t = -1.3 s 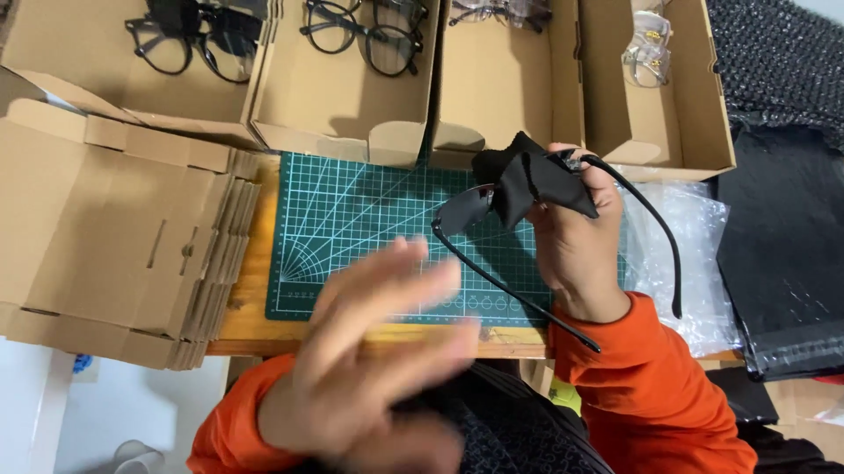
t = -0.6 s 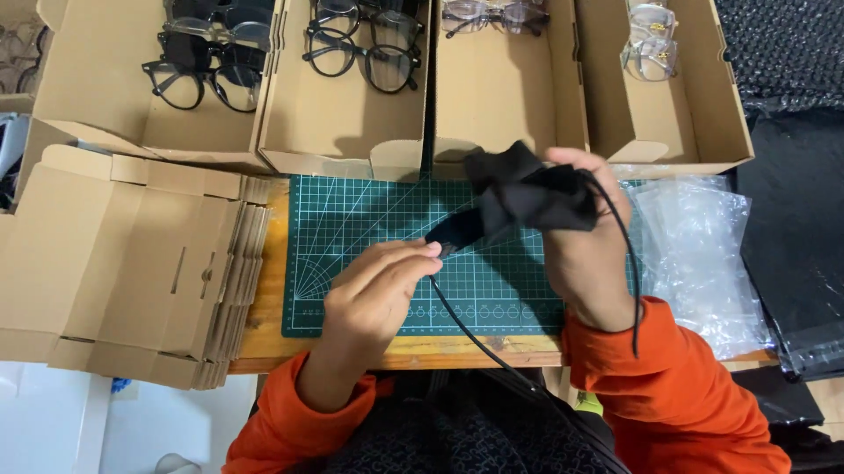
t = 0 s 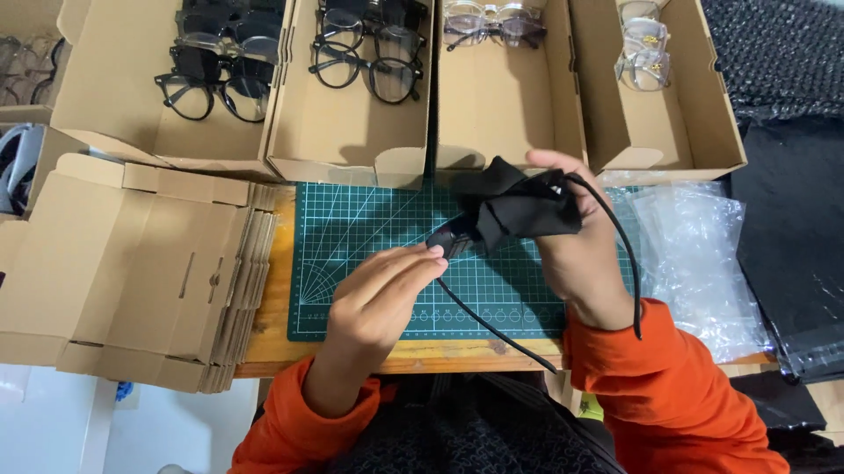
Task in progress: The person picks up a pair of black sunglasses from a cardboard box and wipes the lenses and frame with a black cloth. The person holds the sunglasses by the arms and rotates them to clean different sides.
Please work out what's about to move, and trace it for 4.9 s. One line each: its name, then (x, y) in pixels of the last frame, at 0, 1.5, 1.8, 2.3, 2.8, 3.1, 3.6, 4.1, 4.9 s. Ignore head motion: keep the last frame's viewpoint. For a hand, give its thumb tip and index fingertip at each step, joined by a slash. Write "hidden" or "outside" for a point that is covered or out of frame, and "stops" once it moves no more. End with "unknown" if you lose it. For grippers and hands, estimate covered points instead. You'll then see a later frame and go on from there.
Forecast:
black cleaning cloth: (520, 204) (514, 207) (510, 209) (533, 191) (534, 190) (536, 189) (527, 202) (514, 210) (502, 223)
left hand: (431, 272)/(447, 269) (417, 264)/(434, 265) (423, 268)/(443, 269) (422, 272)/(438, 271) (436, 276)/(438, 270) (436, 272)/(435, 269) (439, 276)/(441, 272) (444, 283)/(446, 273) (443, 285)/(445, 278)
right hand: (514, 202)/(541, 154) (504, 213)/(531, 159) (503, 208)/(530, 155) (521, 198)/(551, 148) (529, 192)/(563, 141) (530, 190)/(565, 135) (517, 203)/(554, 143) (510, 209)/(532, 151) (502, 219)/(517, 158)

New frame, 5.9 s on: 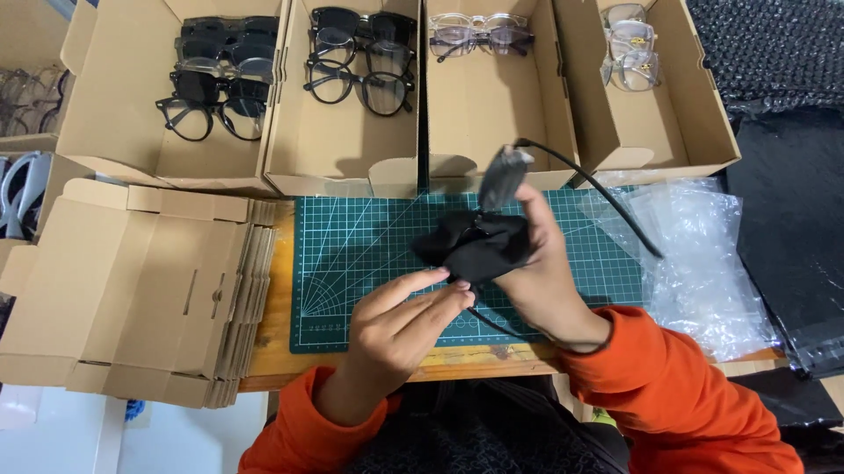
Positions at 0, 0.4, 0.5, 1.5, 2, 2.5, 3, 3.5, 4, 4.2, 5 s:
black sunglasses: (480, 217) (489, 221) (487, 219) (467, 213) (477, 224) (485, 231) (490, 228) (506, 246) (493, 232) (484, 223) (480, 222)
black cleaning cloth: (477, 245) (496, 239) (499, 243) (508, 247) (515, 235) (512, 204) (514, 219) (536, 221) (524, 224) (525, 198) (511, 215)
left hand: (468, 296)/(468, 294) (468, 295)/(470, 296) (471, 298)/(469, 297) (456, 289)/(452, 290) (454, 291)/(453, 291) (455, 301)/(454, 297) (455, 295)/(458, 290) (464, 311)/(469, 303) (456, 302)/(459, 291) (453, 299)/(455, 288) (443, 293)/(440, 288)
right hand: (466, 256)/(499, 201) (483, 242)/(542, 210) (492, 239)/(538, 232) (513, 260)/(520, 261) (495, 233)/(505, 226) (525, 201)/(499, 182) (509, 210)/(534, 150) (523, 190)/(547, 152) (527, 221)/(546, 146) (536, 194)/(568, 129) (522, 218)/(560, 120)

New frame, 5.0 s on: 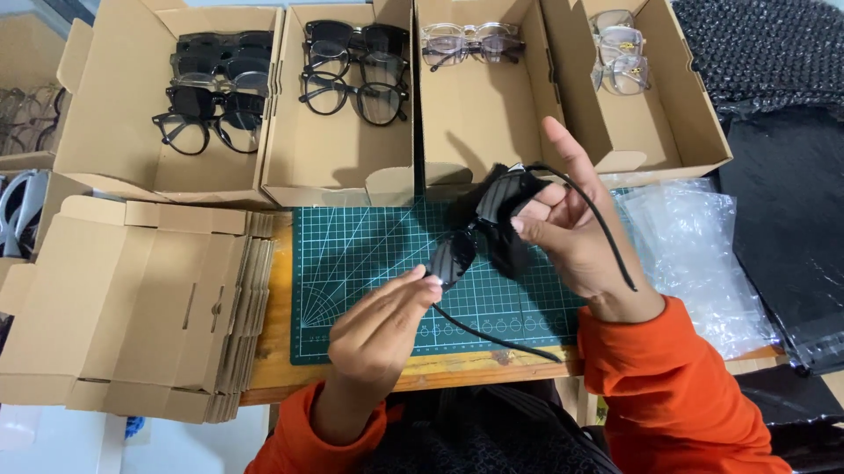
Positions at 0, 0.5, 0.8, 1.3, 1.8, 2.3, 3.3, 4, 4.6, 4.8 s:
black sunglasses: (475, 226) (480, 234) (478, 240) (481, 261) (484, 276) (459, 259) (470, 262) (473, 283) (468, 309) (466, 308)
black cleaning cloth: (505, 219) (510, 222) (517, 213) (518, 225) (547, 181) (555, 182) (474, 290) (492, 279) (566, 223) (485, 296)
left hand: (440, 298)/(436, 293) (449, 304)/(451, 295) (455, 307)/(455, 303) (443, 314)/(443, 306) (453, 325)/(451, 310) (443, 310)/(438, 305) (479, 331)/(470, 308) (460, 321)/(451, 302) (439, 316)/(438, 285) (437, 314)/(438, 287)
right hand: (516, 222)/(550, 124) (504, 210)/(550, 132) (516, 198)/(567, 121) (519, 192)/(551, 151) (552, 183)/(621, 146) (562, 177)/(604, 154) (479, 302)/(507, 235) (499, 247)/(508, 251) (611, 173)/(613, 215) (520, 281)/(515, 306)

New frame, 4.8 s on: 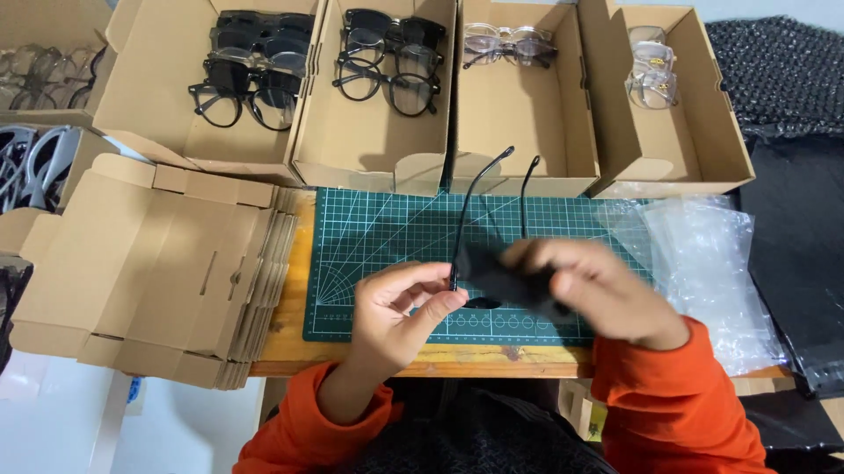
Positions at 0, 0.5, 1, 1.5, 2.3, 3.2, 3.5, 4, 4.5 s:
black sunglasses: (488, 292) (493, 281) (566, 258) (537, 259) (535, 266) (535, 264) (534, 266) (536, 264) (505, 237)
black cleaning cloth: (512, 279) (490, 285) (574, 229) (544, 231) (556, 230) (551, 230) (547, 241) (550, 239) (506, 280)
left hand: (458, 296)/(462, 270) (483, 334)/(463, 277) (524, 369)/(513, 308) (500, 327)/(480, 315) (494, 321)/(482, 309) (497, 320)/(484, 308) (501, 327)/(481, 317) (502, 329)/(486, 317) (493, 319)/(468, 302)
right hand: (550, 265)/(539, 292) (503, 306)/(533, 309) (611, 224)/(632, 227) (569, 223)/(609, 178) (580, 212)/(607, 167) (583, 206)/(596, 151) (569, 223)/(593, 154) (578, 216)/(592, 158) (500, 288)/(507, 169)

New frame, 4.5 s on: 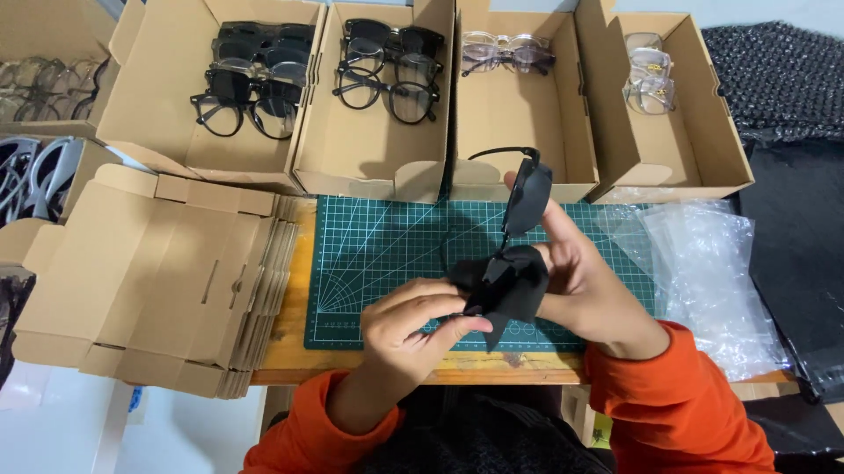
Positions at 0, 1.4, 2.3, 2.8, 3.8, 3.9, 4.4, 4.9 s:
black sunglasses: (505, 245) (519, 249) (524, 252) (524, 253) (528, 258) (528, 261) (531, 258) (587, 252)
black cleaning cloth: (506, 287) (520, 289) (509, 293) (510, 294) (513, 297) (509, 301) (522, 299) (551, 300)
left hand: (494, 327)/(470, 309) (501, 333)/(476, 322) (497, 324)/(483, 320) (492, 318)/(476, 320) (497, 329)/(483, 326) (487, 323)/(479, 326) (502, 340)/(481, 327) (496, 375)/(471, 313)
right hand: (501, 295)/(507, 177) (502, 284)/(516, 201) (487, 315)/(484, 220) (482, 315)/(485, 222) (491, 311)/(493, 229) (483, 326)/(483, 237) (500, 307)/(494, 256) (554, 310)/(531, 262)

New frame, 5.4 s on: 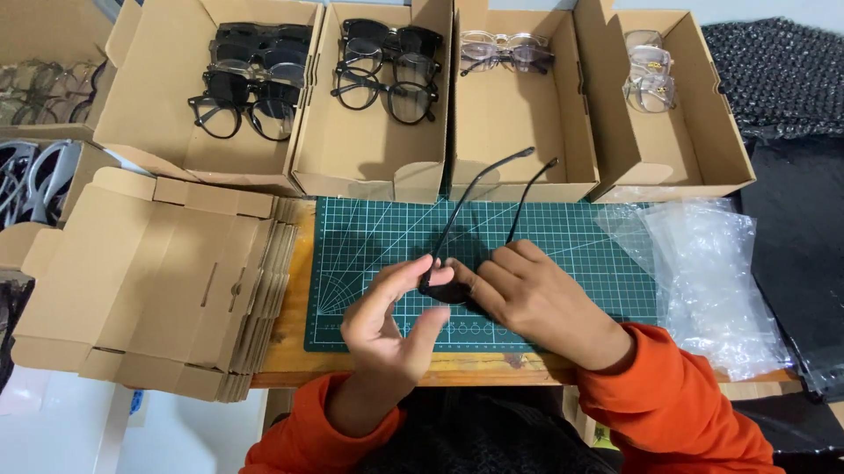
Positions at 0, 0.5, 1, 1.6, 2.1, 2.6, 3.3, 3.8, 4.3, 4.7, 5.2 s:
black sunglasses: (477, 283) (446, 251) (494, 272) (491, 266) (520, 221) (505, 224) (511, 239) (501, 227) (532, 245) (519, 230) (529, 234)
black cleaning cloth: (483, 303) (558, 228) (548, 235) (533, 235) (601, 178) (567, 189) (580, 187) (560, 198) (528, 303) (535, 293) (532, 301)
left hand: (437, 309)/(429, 261) (377, 273)/(355, 227) (447, 310)/(451, 293) (444, 305)/(455, 306) (442, 252)/(444, 243) (434, 229)/(441, 215) (449, 245)/(451, 227) (438, 246)/(441, 226) (510, 297)/(502, 282) (520, 300)/(506, 280) (529, 301)/(516, 290)
right hand: (480, 274)/(454, 261) (559, 237)/(574, 186) (558, 223)/(534, 204) (563, 235)/(536, 229) (624, 156)/(610, 158) (589, 169)/(595, 170) (596, 171)/(607, 173) (586, 194)/(594, 172) (524, 298)/(522, 278) (529, 298)/(575, 243) (524, 305)/(514, 266)

